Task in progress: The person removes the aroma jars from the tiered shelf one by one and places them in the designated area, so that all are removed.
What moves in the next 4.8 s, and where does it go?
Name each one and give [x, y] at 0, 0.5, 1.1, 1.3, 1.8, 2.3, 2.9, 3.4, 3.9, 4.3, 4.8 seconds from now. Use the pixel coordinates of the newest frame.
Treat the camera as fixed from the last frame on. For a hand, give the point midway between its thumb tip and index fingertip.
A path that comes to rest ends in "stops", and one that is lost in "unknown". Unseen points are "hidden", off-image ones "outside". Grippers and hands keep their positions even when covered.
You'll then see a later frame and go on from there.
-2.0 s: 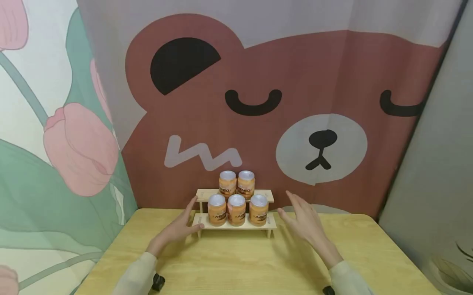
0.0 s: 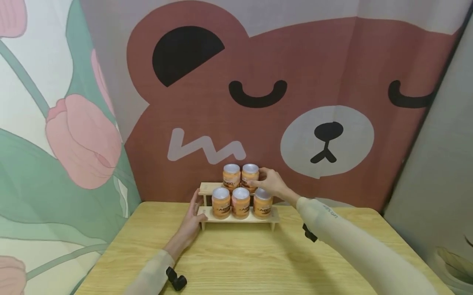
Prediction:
orange aroma jar: [250, 176] [250, 177] [252, 176] [256, 177] [272, 177] [297, 183] [328, 198] [344, 203] [344, 206] stops
right hand: [255, 177] [254, 177] [256, 177] [262, 176] [277, 176] [300, 182] [333, 198] [350, 203] [351, 205] [351, 205] [357, 200]

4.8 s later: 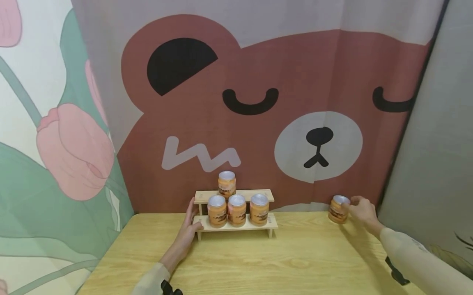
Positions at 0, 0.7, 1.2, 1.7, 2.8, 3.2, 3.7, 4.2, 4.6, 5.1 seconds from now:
orange aroma jar: [227, 184] [227, 184] [227, 184] [227, 184] [227, 184] [228, 184] [229, 183] [242, 180] [254, 178] [272, 179]
right hand: [351, 202] [326, 188] [288, 185] [261, 187] [232, 186] [230, 184] [232, 184] [245, 181] [258, 180] [274, 180]

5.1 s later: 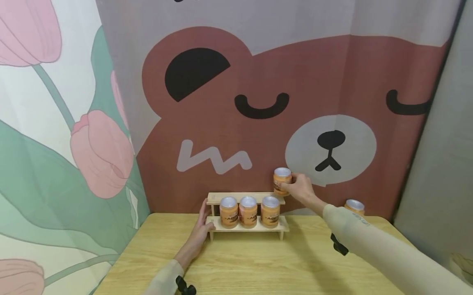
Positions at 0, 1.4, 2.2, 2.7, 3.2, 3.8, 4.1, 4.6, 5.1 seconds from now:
orange aroma jar: [282, 181] [323, 206] [329, 212] stops
right hand: [285, 183] [328, 206] [334, 211] [334, 212] [336, 210] [340, 204] [331, 203] [313, 206] [295, 212]

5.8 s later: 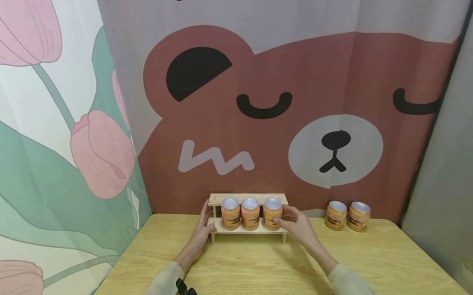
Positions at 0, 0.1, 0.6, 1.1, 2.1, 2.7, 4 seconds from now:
orange aroma jar: [273, 213] [272, 213] [273, 213] [274, 213] [290, 200] [303, 197] [315, 212]
right hand: [280, 214] [279, 213] [277, 211] [277, 210] [295, 197] [308, 195] [319, 211]

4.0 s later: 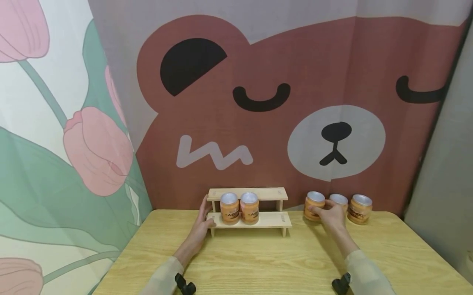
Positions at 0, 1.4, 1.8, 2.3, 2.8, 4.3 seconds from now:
right hand: [319, 205] [320, 208] [323, 198] [311, 189] [290, 193] [250, 207]

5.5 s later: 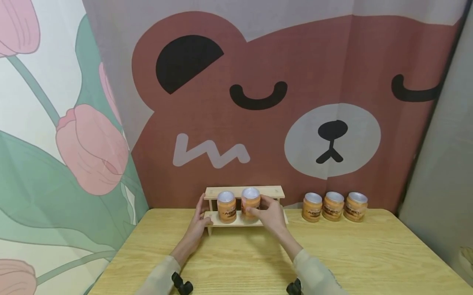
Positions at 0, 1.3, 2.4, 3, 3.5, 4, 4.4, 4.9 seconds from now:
orange aroma jar: [251, 204] [308, 204] [349, 214] [351, 219] stops
right hand: [253, 202] [312, 201] [356, 212] [356, 218] [360, 215] [349, 204] [327, 200] [293, 196]

